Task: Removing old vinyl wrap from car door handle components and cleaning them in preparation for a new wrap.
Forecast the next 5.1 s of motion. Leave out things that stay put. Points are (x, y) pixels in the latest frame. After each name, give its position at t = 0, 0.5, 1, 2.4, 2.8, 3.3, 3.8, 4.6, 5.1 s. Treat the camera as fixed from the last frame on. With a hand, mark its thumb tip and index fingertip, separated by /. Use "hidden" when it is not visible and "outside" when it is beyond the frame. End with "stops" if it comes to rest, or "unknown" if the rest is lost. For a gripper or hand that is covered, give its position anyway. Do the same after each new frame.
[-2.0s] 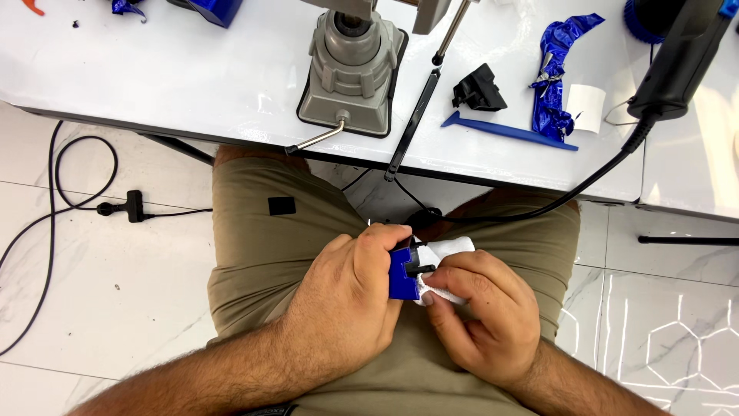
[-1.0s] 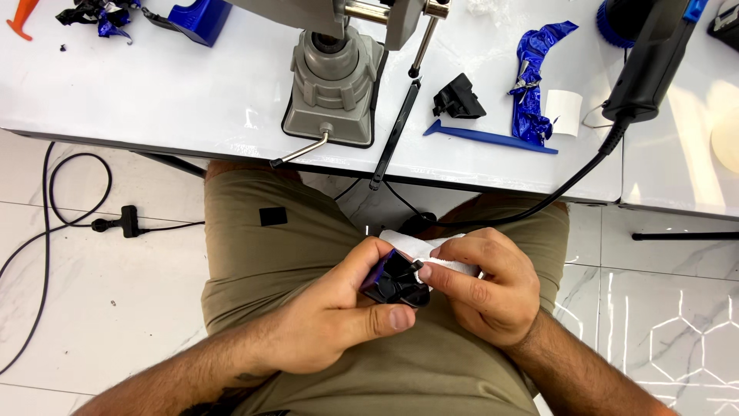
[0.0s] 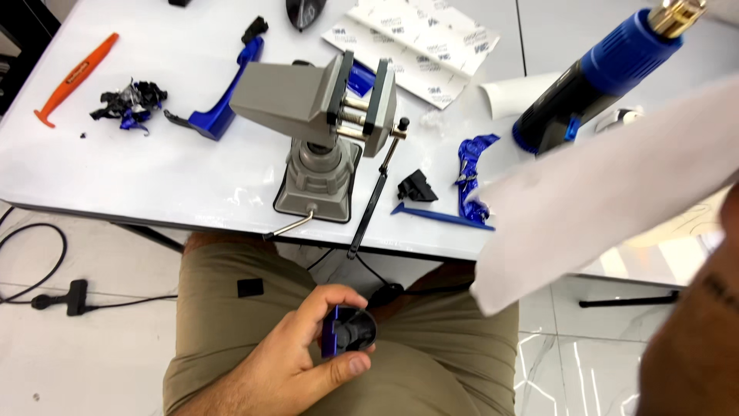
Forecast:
dark grey and blue door handle end cap: (348, 332) (329, 337) (336, 322) (386, 304) (386, 286) (381, 292) (382, 295) (407, 292) (405, 298)
left hand: (366, 360)/(364, 307) (343, 362)/(339, 311) (340, 348)/(344, 299) (365, 339)/(356, 293) (364, 312)/(355, 283) (363, 309)/(359, 282) (371, 319)/(362, 292) (360, 318)/(359, 318) (387, 339)/(373, 297)

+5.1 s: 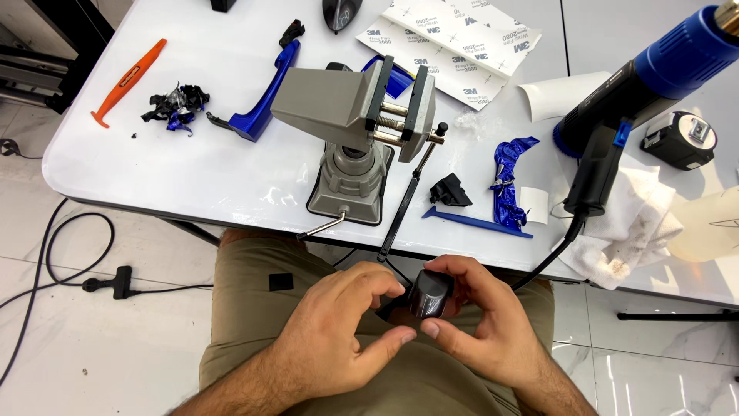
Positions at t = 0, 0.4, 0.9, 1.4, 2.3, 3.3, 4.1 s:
dark grey and blue door handle end cap: (430, 295) (403, 310) (394, 302) (387, 297) (368, 277) (379, 287) (383, 286)
black plastic mounting insert: (449, 192) (449, 192) (449, 192) (449, 192) (461, 195) (419, 292) (415, 291)
left hand: (411, 333)/(398, 292) (407, 366)/(399, 265) (389, 340)/(389, 260) (375, 330)/(385, 267) (365, 311)/(359, 245) (378, 319)/(375, 256) (383, 320)/(380, 249)
right hand: (426, 323)/(429, 269) (410, 345)/(407, 279) (418, 324)/(415, 276) (458, 278)/(444, 277) (460, 217)/(470, 194) (420, 310)/(423, 273) (405, 311)/(420, 275)

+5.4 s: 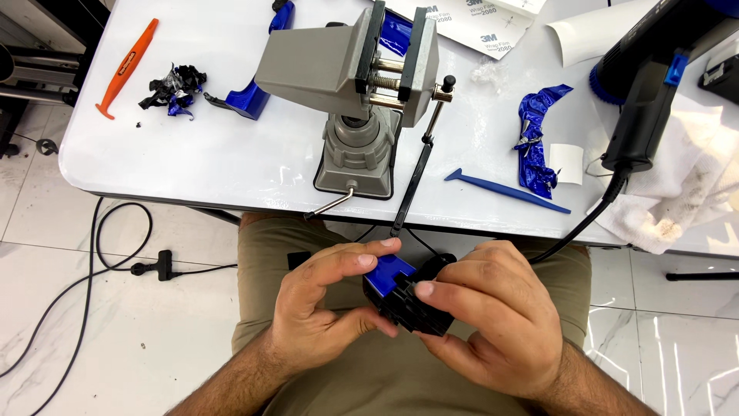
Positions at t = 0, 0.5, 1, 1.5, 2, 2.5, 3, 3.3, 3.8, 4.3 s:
dark grey and blue door handle end cap: (388, 283) (388, 285) (392, 271) (378, 267) (384, 276) (380, 266) (402, 242) (413, 243) (499, 176) outside
black plastic mounting insert: (418, 309) (416, 308) (409, 301) (378, 302) (383, 310) (379, 290) (376, 278) (377, 271) (443, 200) (369, 57)
left hand: (403, 326)/(373, 261) (402, 342)/(367, 259) (403, 376)/(374, 241) (388, 338)/(376, 243) (393, 337)/(378, 250) (396, 296)/(356, 222) (392, 288)/(338, 225) (388, 280)/(364, 258) (419, 293)/(369, 208) (376, 132)/outside
right hand: (417, 320)/(426, 290) (414, 331)/(432, 292) (400, 317)/(424, 294) (406, 342)/(437, 277) (396, 343)/(420, 267) (400, 311)/(418, 244) (414, 265)/(400, 214) (424, 274)/(425, 213) (492, 235)/(511, 136) (402, 63)/outside

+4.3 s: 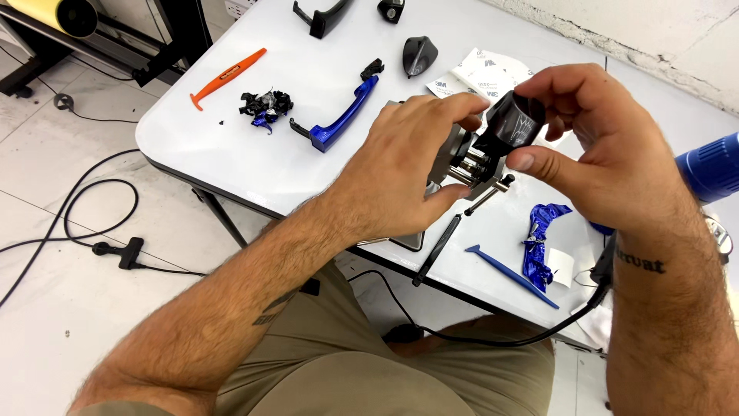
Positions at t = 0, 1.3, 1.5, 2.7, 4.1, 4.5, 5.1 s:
black plastic mounting insert: (490, 148) (481, 131) (482, 130) hidden hidden hidden hidden
metal vise crank handle: (490, 194) (490, 194) (490, 194) (492, 179) (477, 209) (494, 203) (503, 186)
left hand: (465, 196)/(482, 108) (489, 159)/(501, 74) (484, 152)/(502, 71) (496, 145)/(518, 69) (493, 147)/(528, 81) (496, 148)/(526, 87) (482, 143)/(504, 90)
right hand: (509, 159)/(527, 91) (493, 167)/(528, 85) (496, 169)/(539, 80) (524, 155)/(503, 162) (518, 173)/(510, 155) (496, 222)/(512, 191) (519, 182)/(504, 183)

